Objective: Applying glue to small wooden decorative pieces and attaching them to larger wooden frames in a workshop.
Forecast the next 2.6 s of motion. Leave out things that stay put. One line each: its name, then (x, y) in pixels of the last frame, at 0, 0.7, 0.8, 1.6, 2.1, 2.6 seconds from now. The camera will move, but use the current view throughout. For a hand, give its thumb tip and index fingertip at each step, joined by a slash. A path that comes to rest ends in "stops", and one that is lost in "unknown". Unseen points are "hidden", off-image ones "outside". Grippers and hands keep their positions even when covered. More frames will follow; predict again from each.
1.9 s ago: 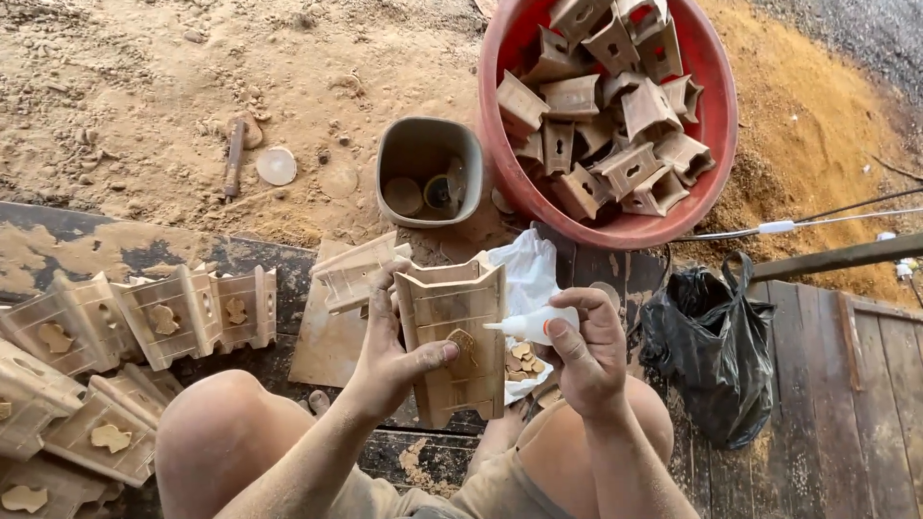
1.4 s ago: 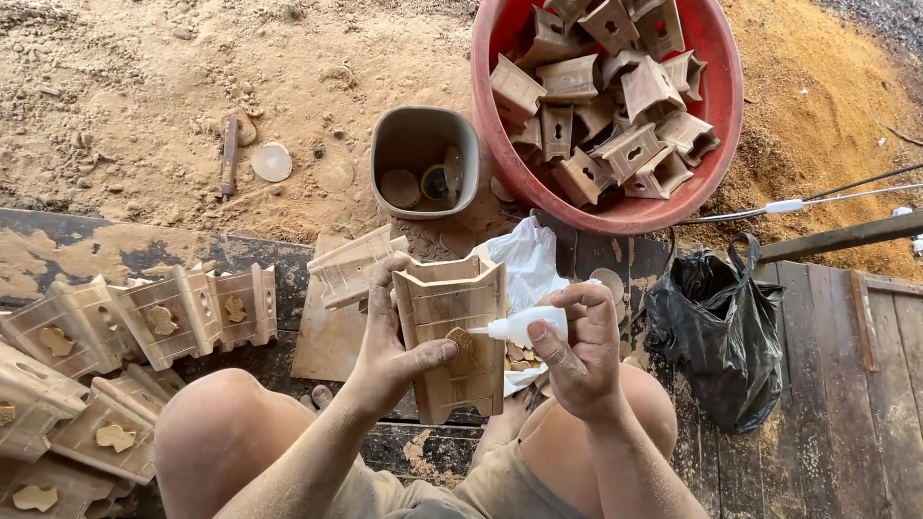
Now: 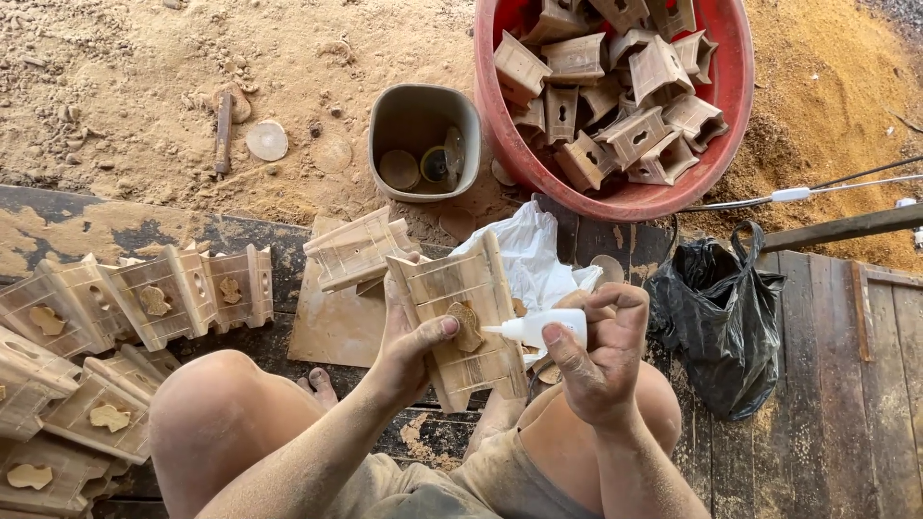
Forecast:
white glue bottle: (544, 329) (539, 329) (539, 328) (559, 320) (530, 325) (517, 328)
hexagonal wooden frame: (460, 324) (459, 323) (459, 323) (462, 322) (452, 297) (453, 298)
left hand: (453, 320)/(415, 254) (458, 319)/(417, 253) (458, 322)/(417, 254) (452, 320)/(415, 250) (429, 296)/(398, 262) (439, 294)/(399, 260)
right hand: (551, 324)/(595, 301) (543, 327)/(585, 305) (543, 327)/(587, 306) (572, 319)/(601, 298) (533, 334)/(558, 320) (517, 338)/(542, 326)

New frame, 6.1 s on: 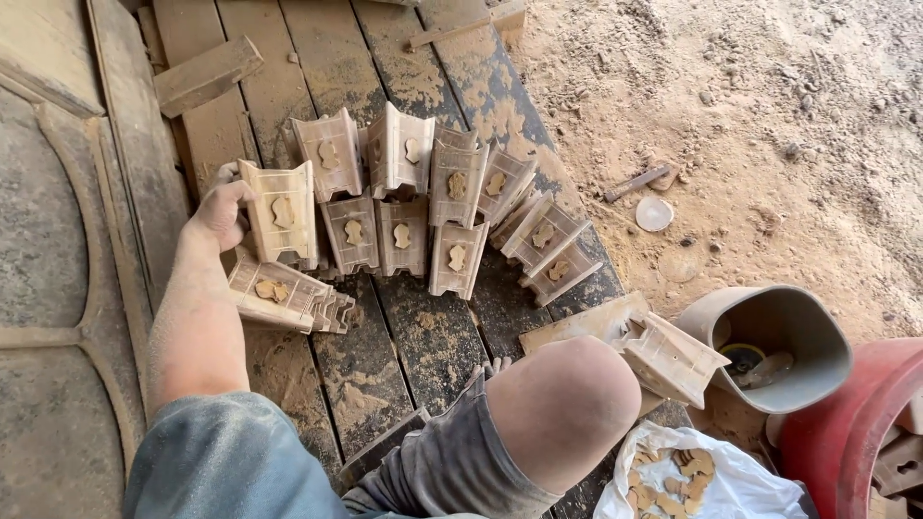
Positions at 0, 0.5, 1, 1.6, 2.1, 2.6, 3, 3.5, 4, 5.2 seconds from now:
hexagonal wooden frame: (674, 359) (674, 359) (674, 359) (674, 359) (701, 382) (837, 466) (822, 407) outside outside outside
left hand: (253, 196)/(251, 169) (247, 193)/(251, 166) (242, 170)/(229, 160) (632, 389)/(685, 340) (670, 395)/(700, 333) (799, 434)/(853, 445) (766, 487)/(795, 429) outside outside/(916, 481) outside/(909, 515)

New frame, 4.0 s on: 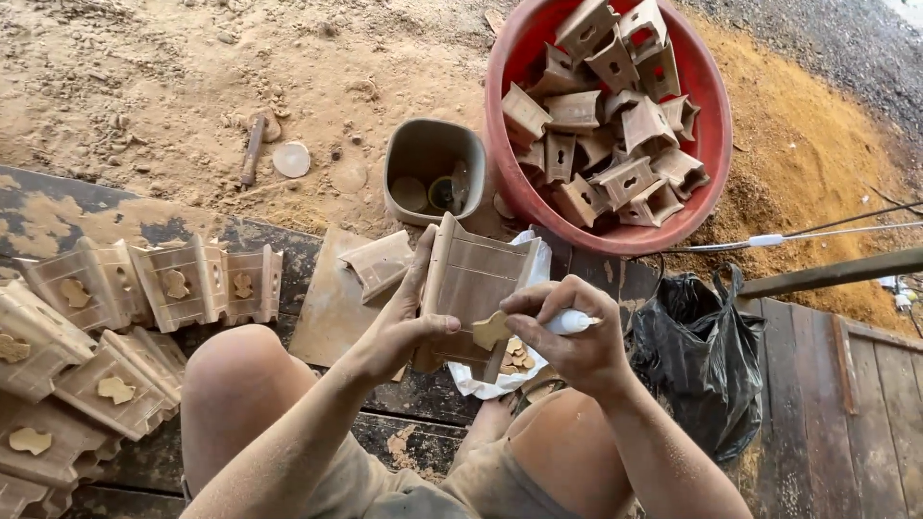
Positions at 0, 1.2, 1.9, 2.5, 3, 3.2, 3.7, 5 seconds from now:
white glue bottle: (570, 321) (561, 325) (550, 308) (553, 328) (550, 329) (549, 328) (546, 329) (546, 322)
hexagonal wooden frame: (477, 296) (477, 310) (475, 314) (482, 319) (481, 318) (480, 319) (478, 319) (456, 307)
small wooden decorative cutout: (490, 330) (482, 328) (488, 325) (482, 331) (480, 327) (480, 326) (476, 326) (455, 313)
left hand: (466, 326)/(440, 216) (478, 318)/(463, 236) (486, 342)/(464, 247) (485, 356)/(444, 241) (488, 346)/(451, 241) (487, 340)/(455, 244) (488, 343)/(452, 243) (461, 326)/(411, 237)
right hand: (505, 319)/(540, 323) (498, 325)/(527, 328) (499, 306)/(529, 311) (493, 323)/(541, 331) (488, 320)/(535, 331) (488, 317)/(534, 330) (486, 320)/(530, 331) (531, 332)/(541, 307)

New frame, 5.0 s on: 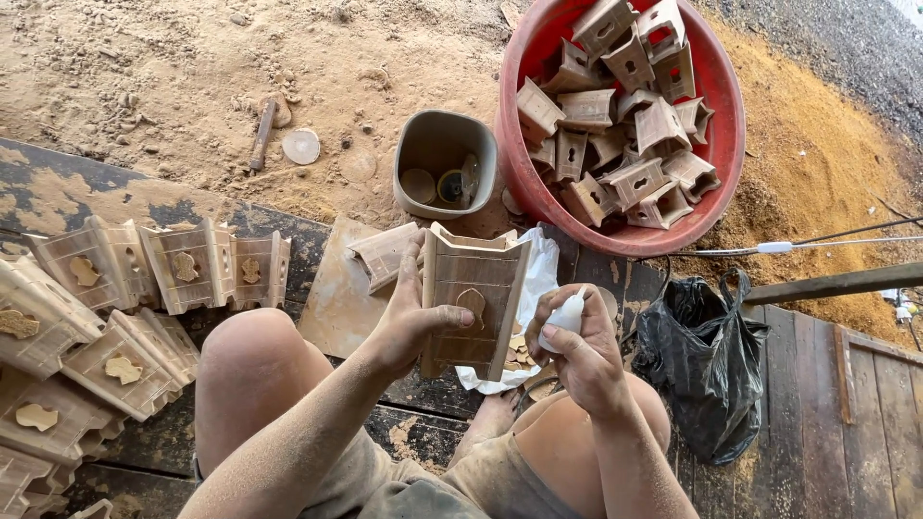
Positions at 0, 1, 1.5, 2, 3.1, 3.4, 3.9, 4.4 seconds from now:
small wooden decorative cutout: (470, 307) (476, 318) (482, 326) (485, 329) (486, 331) (485, 329) (477, 312) (477, 313)
left hand: (478, 321)/(428, 230) (479, 327)/(419, 229) (483, 335)/(423, 231) (484, 339)/(427, 237) (488, 341)/(433, 238) (485, 340)/(431, 239) (482, 322)/(443, 248) (487, 321)/(454, 263)
right hand: (547, 330)/(558, 305) (558, 326)/(575, 304) (567, 313)/(565, 295) (564, 316)/(574, 300) (560, 314)/(580, 302) (568, 314)/(590, 302) (552, 313)/(581, 301) (543, 318)/(579, 305)

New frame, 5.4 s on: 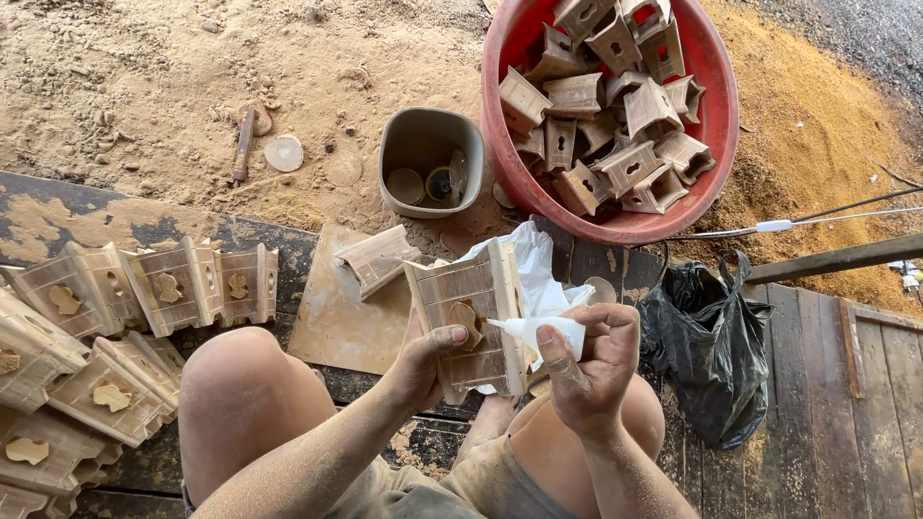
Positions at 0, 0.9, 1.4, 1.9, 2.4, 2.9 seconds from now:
white glue bottle: (547, 334) (554, 314) (522, 332) (500, 330) (495, 328) (490, 330)
hexagonal wooden frame: (469, 320) (470, 310) (453, 288) stops
small wooden decorative cutout: (463, 323) (472, 312) (473, 283) stops
left hand: (468, 332)/(476, 299) (447, 337)/(439, 272) (460, 327)/(400, 256) (463, 321)/(396, 257) stops
right hand: (545, 332)/(581, 319) (554, 335)/(577, 308) (512, 350)/(540, 332) (489, 341)/(512, 335) (485, 338)/(503, 336) (475, 334)/(496, 338)

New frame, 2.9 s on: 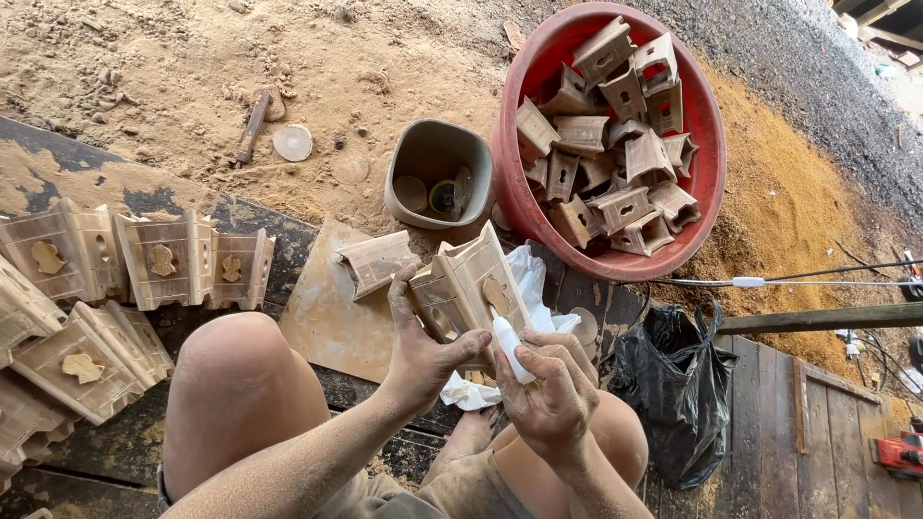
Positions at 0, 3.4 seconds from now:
hexagonal wooden frame: (472, 298) (116, 473)
left hand: (485, 335)/(424, 268) (168, 498)/(137, 490)
right hand: (496, 350)/(518, 356) (686, 330)/(671, 313)

